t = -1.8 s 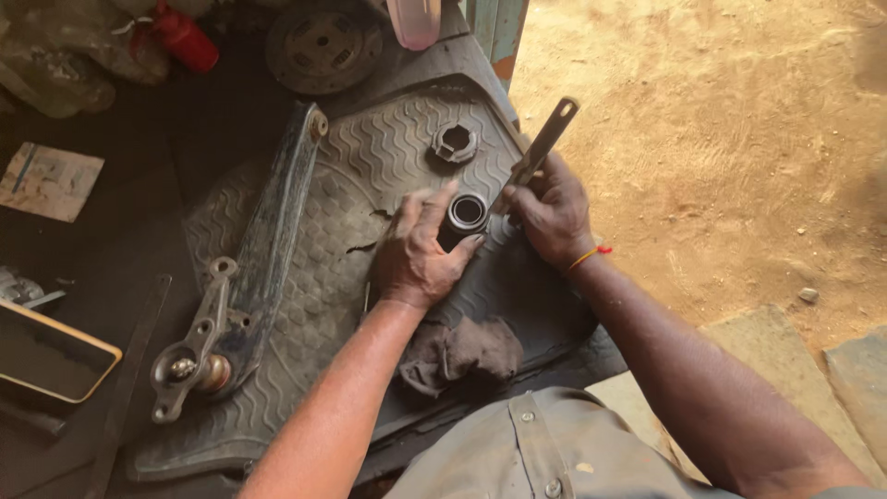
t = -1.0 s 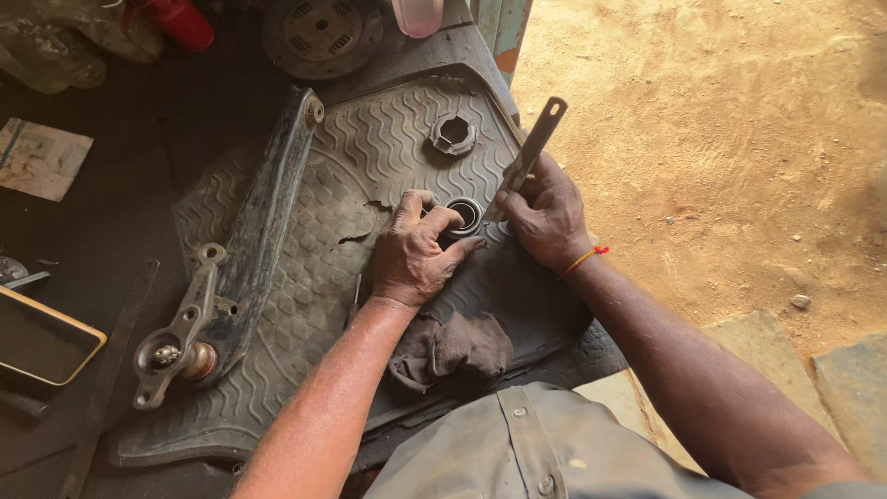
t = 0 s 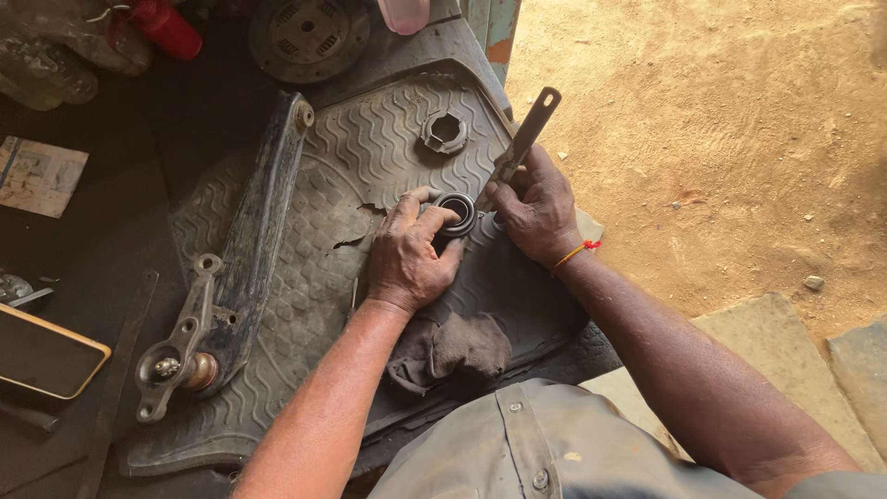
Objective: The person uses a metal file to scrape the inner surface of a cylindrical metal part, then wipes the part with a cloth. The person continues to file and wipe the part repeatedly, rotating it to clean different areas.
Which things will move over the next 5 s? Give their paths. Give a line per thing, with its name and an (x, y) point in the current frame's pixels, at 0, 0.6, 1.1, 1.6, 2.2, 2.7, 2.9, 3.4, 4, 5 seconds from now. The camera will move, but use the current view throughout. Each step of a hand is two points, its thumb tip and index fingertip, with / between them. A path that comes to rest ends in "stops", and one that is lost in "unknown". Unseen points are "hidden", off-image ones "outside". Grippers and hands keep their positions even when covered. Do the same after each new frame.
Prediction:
flat metal file blade: (520, 147) (517, 150) (512, 156) (526, 151) (509, 160) (500, 169) (478, 179) (479, 158) (488, 154) (527, 183)
left hand: (459, 241)/(452, 217) (477, 244)/(451, 221) (471, 242)/(437, 186) (465, 232)/(428, 185) (460, 234)/(442, 170) (462, 238)/(433, 164) (462, 239)/(434, 167) (460, 239)/(436, 167) (461, 242)/(437, 169) (469, 240)/(439, 168)
right hand: (494, 188)/(501, 165) (494, 192)/(497, 169) (489, 199)/(494, 169) (497, 191)/(502, 172) (485, 197)/(489, 176) (477, 192)/(476, 181) (464, 201)/(464, 193) (471, 198)/(474, 192) (468, 191)/(476, 187) (487, 202)/(492, 195)

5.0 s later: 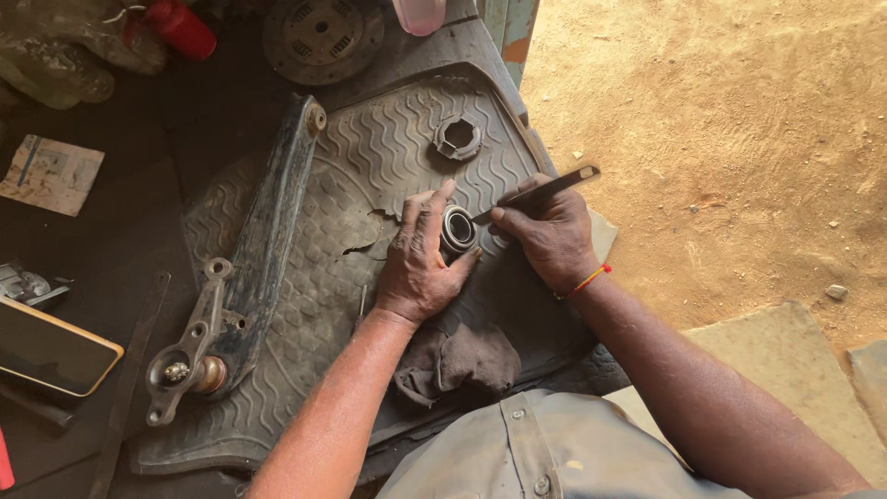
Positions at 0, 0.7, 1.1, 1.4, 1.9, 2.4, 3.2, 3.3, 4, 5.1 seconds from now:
flat metal file blade: (536, 195) (560, 188) (530, 234) (532, 232) (547, 230) (473, 139) (403, 158) stops
cylindrical metal bearing: (459, 230) (433, 212) (437, 213) (437, 214) (444, 224) (448, 225) (430, 227) (429, 226) (431, 233) (441, 243)
dirty brown cloth: (457, 362) (457, 362) (457, 362) (457, 362) (457, 362) (457, 362) (447, 361) (450, 358) (532, 261) hidden
left hand: (475, 251)/(448, 179) (459, 232)/(409, 174) (460, 232)/(414, 169) (461, 230)/(423, 171) (469, 247)/(429, 173) (471, 246)/(434, 195) (470, 236)/(426, 190) (470, 236)/(424, 189) (463, 245)/(428, 197) (453, 264)/(445, 208)
right hand: (495, 213)/(501, 206) (544, 190)/(539, 188) (507, 244)/(501, 232) (506, 245)/(500, 220) (512, 242)/(508, 211) (438, 150)/(445, 122) (482, 342)/(494, 340) (492, 323)/(504, 324) (582, 219)/(587, 228) (434, 314)/(446, 289)

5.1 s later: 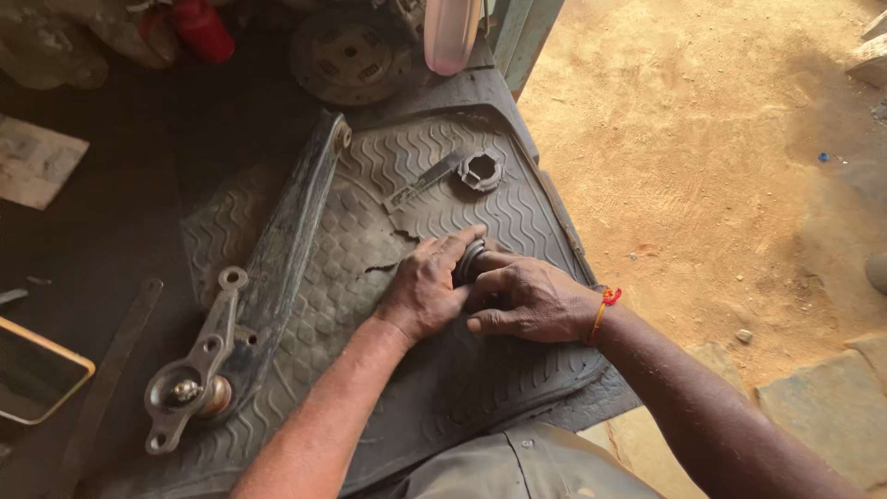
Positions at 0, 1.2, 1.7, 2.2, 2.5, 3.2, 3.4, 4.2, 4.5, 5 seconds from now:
cylindrical metal bearing: (471, 261) (470, 260) (475, 256) (474, 259) (473, 256) (486, 257) (489, 253) (591, 262) (498, 267) (457, 273)
dirty brown cloth: hidden (592, 292) (585, 292) (584, 287) (575, 289) (579, 282) (582, 282) (483, 230) (434, 217) (449, 225)
left hand: (481, 282)/(479, 227) (471, 279)/(478, 225) (478, 274)/(477, 218) (477, 277)/(479, 221) (483, 276)/(475, 219) (465, 251)/(471, 225) (450, 224)/(451, 213) (405, 186)/(397, 151) (492, 255)/(505, 238) (432, 252)/(462, 245)
right hand: (472, 329)/(478, 305) (500, 294)/(484, 272) (503, 296)/(485, 259) (488, 250)/(500, 235) (492, 272)/(485, 247) (476, 297)/(485, 221) (465, 278)/(487, 220) (557, 293)/(578, 220) (486, 305)/(492, 222) (509, 283)/(499, 264)

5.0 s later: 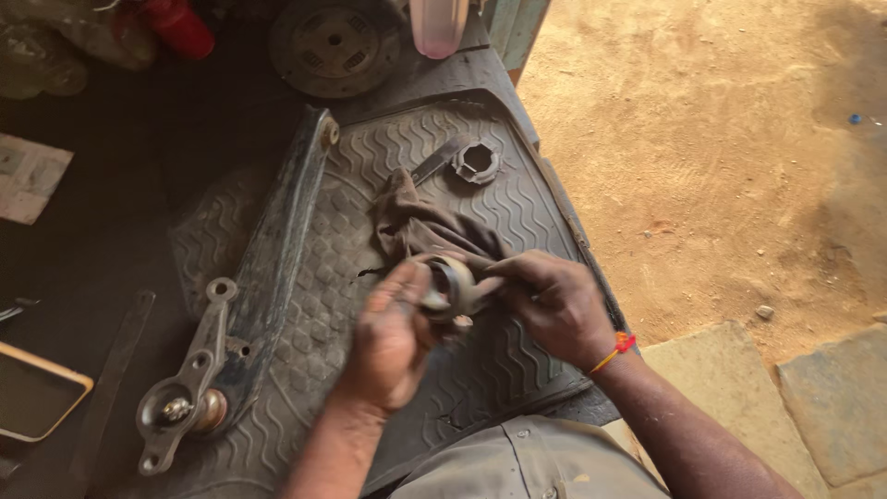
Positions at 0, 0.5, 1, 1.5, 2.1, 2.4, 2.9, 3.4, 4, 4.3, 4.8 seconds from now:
cylindrical metal bearing: (445, 287) (461, 257) (465, 260) (461, 252) (465, 230) (457, 184) (436, 182) (467, 191) (468, 195) (459, 185) (457, 217)
dirty brown cloth: (437, 233) (471, 226) (449, 224) (454, 225) (502, 257) (469, 242) (462, 218) (471, 241) (472, 231) (464, 237) (433, 187)
left hand: (417, 266)/(449, 256) (442, 253)/(452, 243) (453, 251)/(455, 244) (449, 244)/(452, 243) (441, 218)/(450, 216) (441, 187)/(439, 177) (402, 180)/(426, 164) (453, 194)/(453, 155) (443, 200)/(458, 152) (439, 186)/(445, 170) (433, 181)/(444, 172)
right hand: (502, 291)/(491, 272) (508, 257)/(509, 247) (476, 272)/(476, 258) (462, 307)/(450, 284) (512, 229)/(514, 224) (464, 205)/(462, 189) (472, 224)/(455, 181) (476, 192)/(501, 157) (482, 202)/(501, 156) (463, 215)/(471, 156) (436, 236)/(442, 178)

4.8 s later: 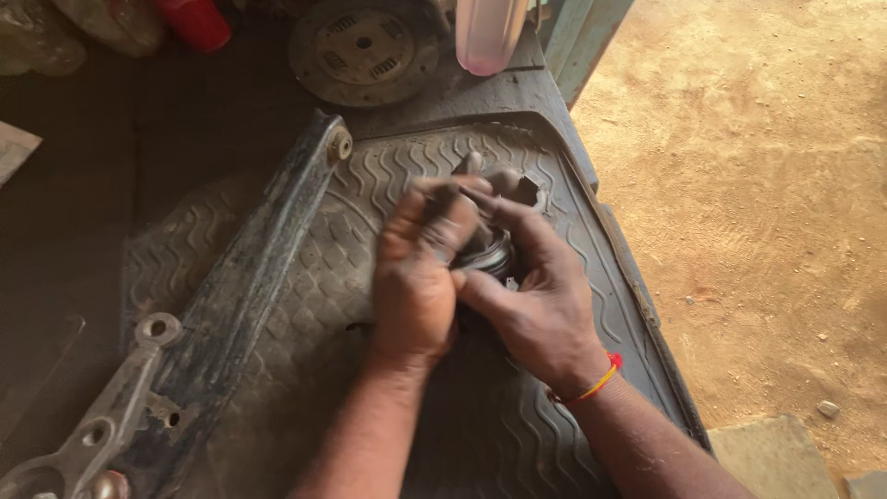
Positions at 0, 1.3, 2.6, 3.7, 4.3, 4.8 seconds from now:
cylindrical metal bearing: (485, 255) (473, 258) (460, 261) (532, 282) (562, 256) (539, 252)
dirty brown cloth: (457, 211) (445, 227) (438, 207) (468, 240) (467, 237) (543, 225)
left hand: (459, 201)/(475, 191) (461, 216)/(482, 190) (418, 200)/(448, 179) (439, 202)/(472, 189) (446, 223)/(475, 198) (577, 267)/(549, 203)
right hand: (454, 278)/(469, 202) (441, 303)/(503, 183) (474, 280)/(459, 217) (530, 233)/(524, 224) (578, 197)/(543, 179) (587, 190)/(507, 151)

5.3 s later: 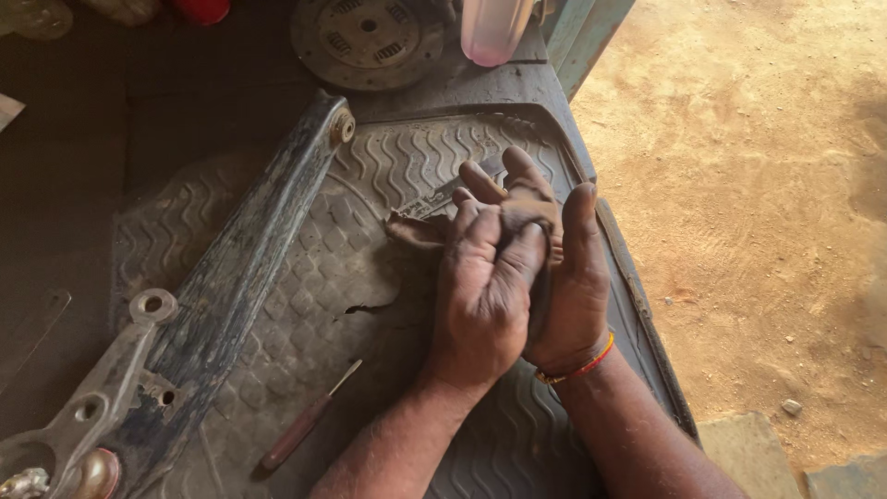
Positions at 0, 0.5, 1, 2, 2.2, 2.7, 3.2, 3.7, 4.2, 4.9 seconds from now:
cylindrical metal bearing: (510, 241) (485, 235) (472, 204) (420, 268) (406, 267) (492, 213) (475, 224) (458, 232) (514, 203) (501, 239)
dirty brown cloth: (527, 222) (472, 248) (454, 222) (387, 210) (370, 203) (459, 197) (446, 197) (434, 256) (466, 225) (486, 213)
left hand: (529, 230)/(546, 221) (446, 195)/(465, 186) (430, 185)/(443, 168) (369, 183)/(391, 162) (358, 176)/(382, 157) (474, 212)/(473, 175) (439, 198)/(459, 179) (412, 185)/(443, 184) (439, 198)/(469, 166) (479, 216)/(502, 187)
right hand: (602, 190)/(509, 153) (528, 205)/(504, 154) (481, 226)/(473, 174) (419, 303)/(415, 229) (418, 300)/(405, 231) (524, 200)/(471, 184) (509, 208)/(470, 197) (493, 222)/(464, 204) (563, 195)/(503, 175) (522, 206)/(491, 199)

